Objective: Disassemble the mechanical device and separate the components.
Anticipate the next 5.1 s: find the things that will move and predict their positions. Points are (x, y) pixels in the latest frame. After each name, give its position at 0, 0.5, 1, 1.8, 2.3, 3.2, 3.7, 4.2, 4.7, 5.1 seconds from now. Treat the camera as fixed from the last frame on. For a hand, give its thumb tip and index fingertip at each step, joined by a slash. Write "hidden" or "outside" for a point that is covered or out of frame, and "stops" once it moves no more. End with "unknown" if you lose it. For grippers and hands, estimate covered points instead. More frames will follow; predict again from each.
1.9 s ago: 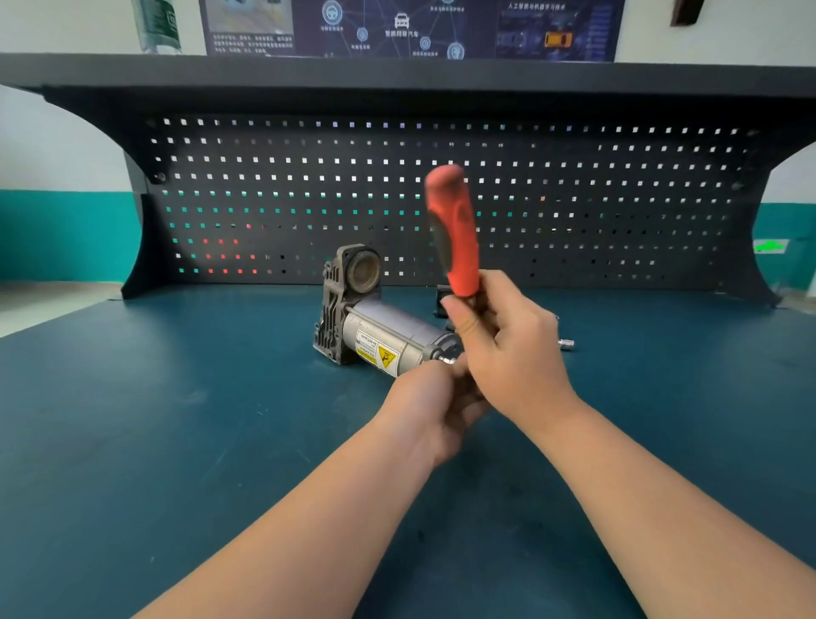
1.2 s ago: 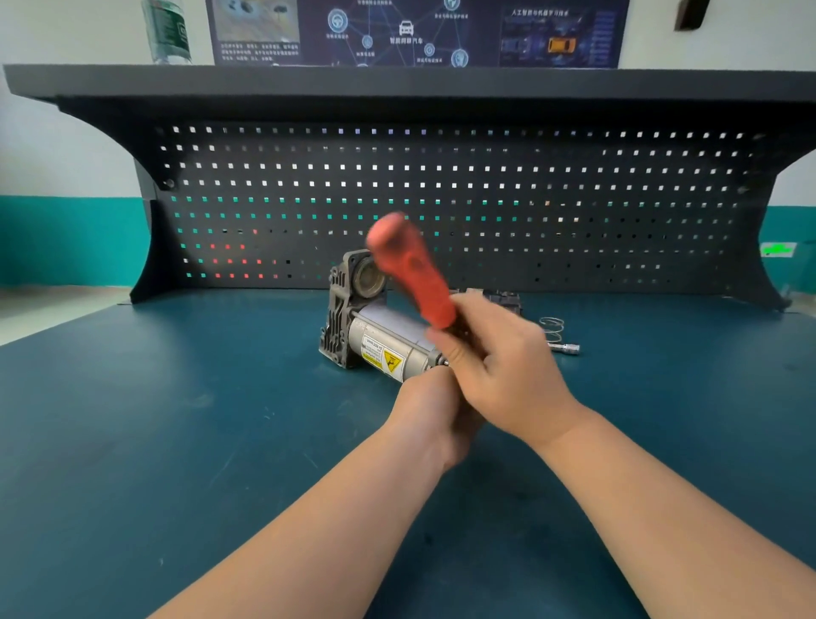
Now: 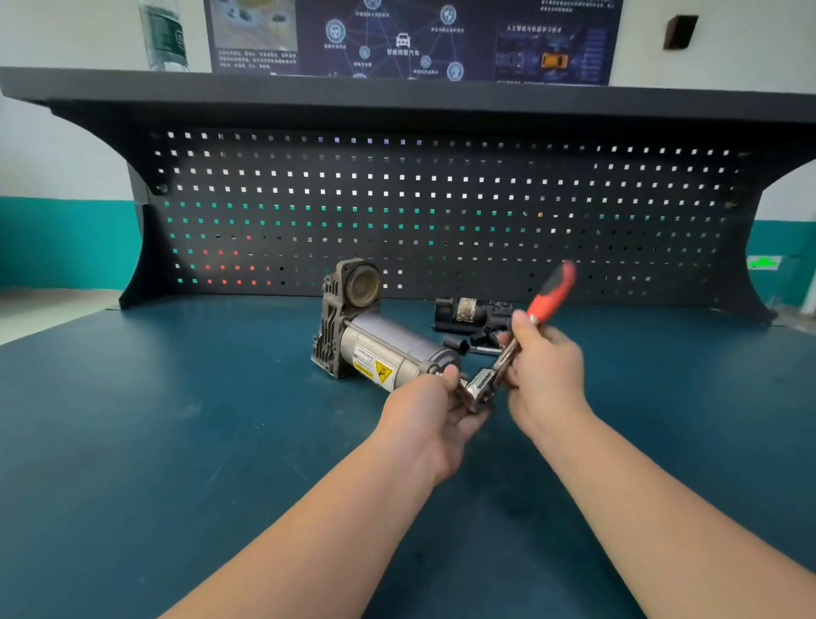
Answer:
red-handled ratchet wrench: (528, 327) (523, 355) (483, 297) (517, 297) (446, 306) (441, 317) (513, 292) (524, 376) (507, 295) (520, 300)
left hand: (463, 373)/(473, 379) (466, 375)/(475, 380) (467, 391)/(481, 380) (467, 381)/(474, 381) (470, 381)/(484, 370) (459, 382)/(486, 365) (470, 382)/(478, 383) (464, 383)/(475, 387) (463, 380)/(478, 385) (479, 377)/(489, 389)
right hand: (514, 315)/(508, 325) (511, 343)/(511, 350) (461, 307)/(466, 320) (494, 298)/(493, 318) (432, 321)/(439, 322) (429, 332)/(437, 331) (492, 292)/(490, 309) (515, 356)/(512, 365) (487, 294)/(484, 313) (501, 295)/(495, 316)

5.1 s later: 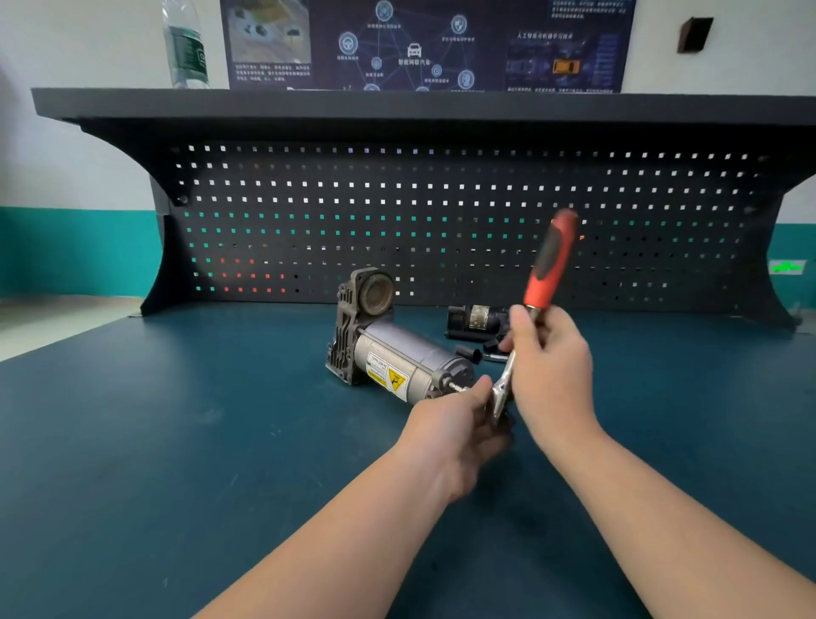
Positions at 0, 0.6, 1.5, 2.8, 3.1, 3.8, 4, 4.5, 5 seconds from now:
red-handled ratchet wrench: (534, 309) (542, 333) (445, 332) (482, 311) (533, 314) (525, 307) (528, 376) (531, 309) (482, 312)
left hand: (493, 386)/(503, 398) (495, 390)/(499, 398) (483, 395)/(499, 379) (487, 393)/(497, 390) (486, 393)/(493, 391) (482, 390)/(490, 389) (485, 387)/(491, 390) (483, 395)/(493, 394) (491, 397)/(504, 393)
right hand: (515, 304)/(509, 325) (530, 321)/(519, 337) (434, 346)/(442, 338) (468, 323)/(470, 327) (516, 308)/(509, 328) (506, 304)/(502, 322) (523, 355)/(519, 366) (509, 307)/(505, 328) (464, 323)/(471, 330)

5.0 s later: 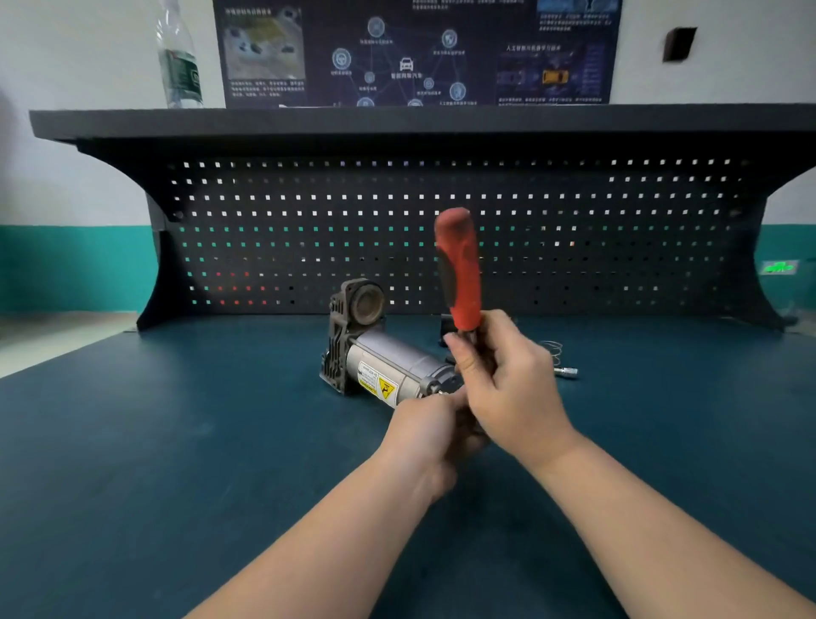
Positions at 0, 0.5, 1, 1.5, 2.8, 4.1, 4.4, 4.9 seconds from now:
red-handled ratchet wrench: (467, 320) (524, 329) (522, 376) (503, 309) (455, 315) (471, 316) (521, 359) (524, 365)
right hand: (449, 331)/(457, 337) (509, 318)/(501, 335) (513, 361)/(510, 368) (485, 310)/(483, 331) (438, 332)/(446, 340) (454, 329)/(462, 340) (512, 344)/(504, 353) (516, 350)/(511, 360)

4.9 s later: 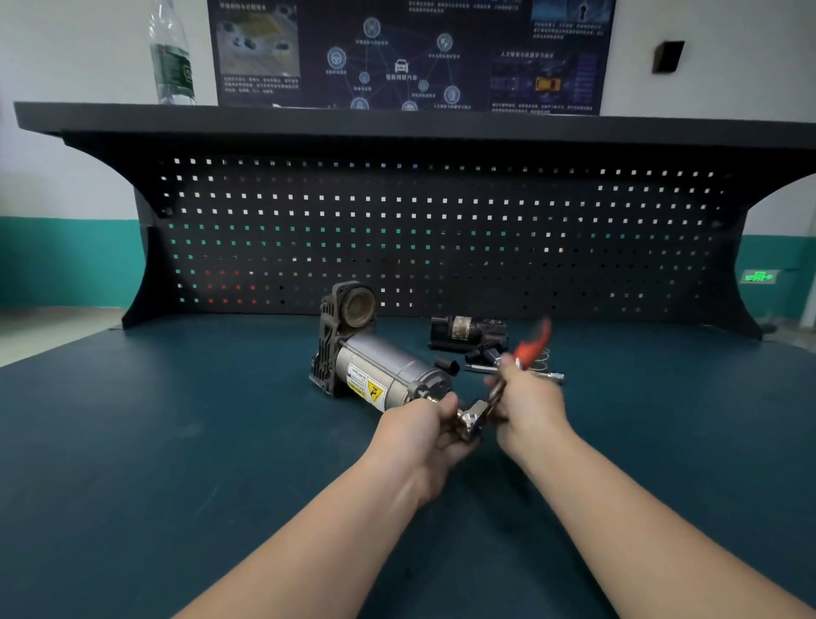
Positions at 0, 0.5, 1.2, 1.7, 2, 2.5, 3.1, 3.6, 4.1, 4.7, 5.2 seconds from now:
red-handled ratchet wrench: (511, 370) (480, 321) (507, 328) (465, 324) (514, 391) (504, 325) (504, 325) (445, 332) (506, 326) (489, 320) (497, 321)
right hand: (504, 355)/(499, 365) (460, 327)/(464, 343) (491, 323)/(486, 339) (447, 336)/(453, 347) (501, 371)/(494, 379) (488, 321)/(483, 340) (489, 321)/(484, 339) (431, 346)/(438, 350) (495, 317)/(485, 339) (473, 322)/(470, 340) (478, 319)/(475, 334)

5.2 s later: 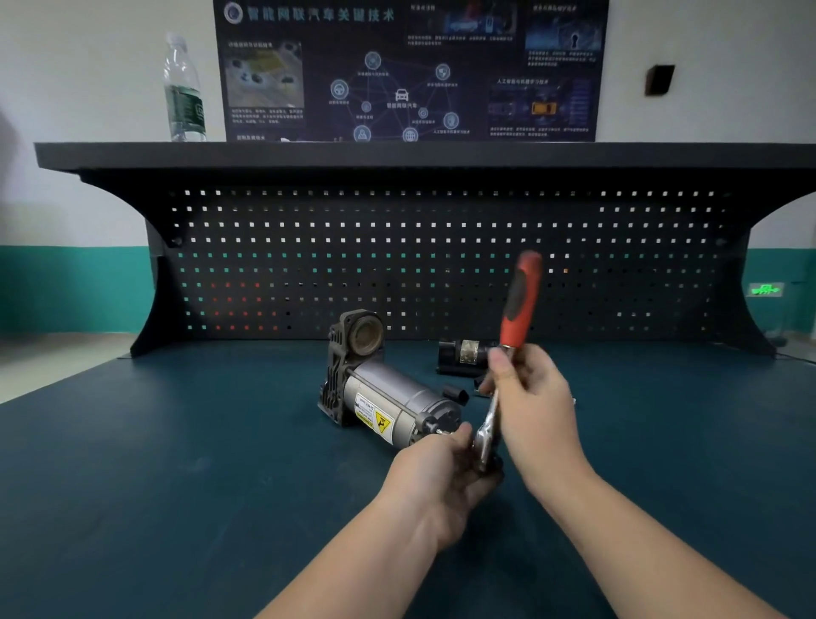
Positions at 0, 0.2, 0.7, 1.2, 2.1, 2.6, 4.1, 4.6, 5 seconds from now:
red-handled ratchet wrench: (509, 350) (405, 393) (507, 346) (521, 416) (446, 374) (527, 361) (578, 413) (535, 434) (559, 417)
silver cylindrical compressor motor: (380, 396) (376, 404) (379, 396) (379, 397) (377, 394) (379, 396) (379, 396) (377, 399) (354, 395)
long steel bolt: (396, 402) (397, 402) (397, 403) (397, 404) (392, 400) (417, 418) hidden (415, 387) (415, 387)
left hand: (481, 433)/(490, 438) (441, 421)/(465, 408) (478, 433)/(489, 434) (476, 438)/(480, 434) (473, 425)/(478, 428) (475, 432)/(487, 443) (490, 404)/(484, 397) (471, 395)/(426, 398) (437, 389)/(429, 415)
right hand: (489, 348)/(486, 363) (407, 411)/(406, 396) (487, 347)/(482, 363) (510, 395)/(501, 405) (431, 389)/(438, 389) (522, 345)/(506, 369) (553, 399)/(556, 397) (508, 413)/(516, 417) (558, 415)/(551, 406)

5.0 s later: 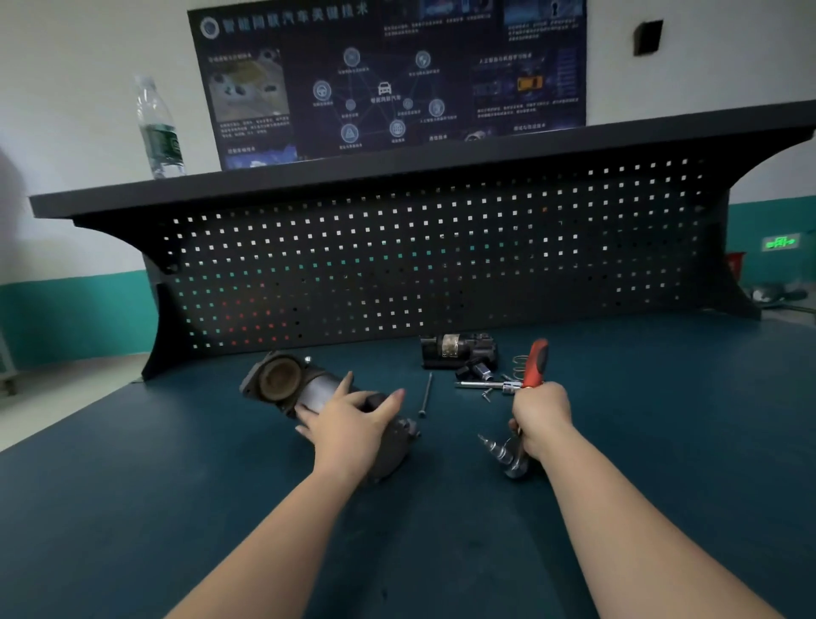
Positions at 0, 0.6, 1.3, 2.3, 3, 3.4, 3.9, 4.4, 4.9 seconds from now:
red-handled ratchet wrench: (527, 402) (519, 396) (493, 395) (453, 357) (456, 357) (484, 371) (488, 375) (415, 372) (471, 351)
silver cylindrical compressor motor: (325, 402) (320, 424) (339, 416) (330, 420) stops
long steel bolt: hidden (358, 402) (358, 402) (349, 407) (347, 400) (363, 399) (361, 401) (335, 410) (352, 409)
left hand: (401, 389)/(396, 413) (380, 425)/(373, 415) (435, 425)/(443, 451) (431, 419)/(449, 428) (447, 413)/(458, 417) (440, 417)/(447, 428) (439, 420)/(445, 419) (442, 428)/(447, 417) (443, 409)/(452, 419)
right hand: (525, 400)/(520, 393) (509, 386)/(508, 378) (482, 390)/(485, 379) (431, 344)/(448, 345) (432, 346)/(440, 368) (471, 356)/(467, 376) (482, 360)/(476, 377) (398, 381)/(411, 388) (461, 341)/(456, 359)

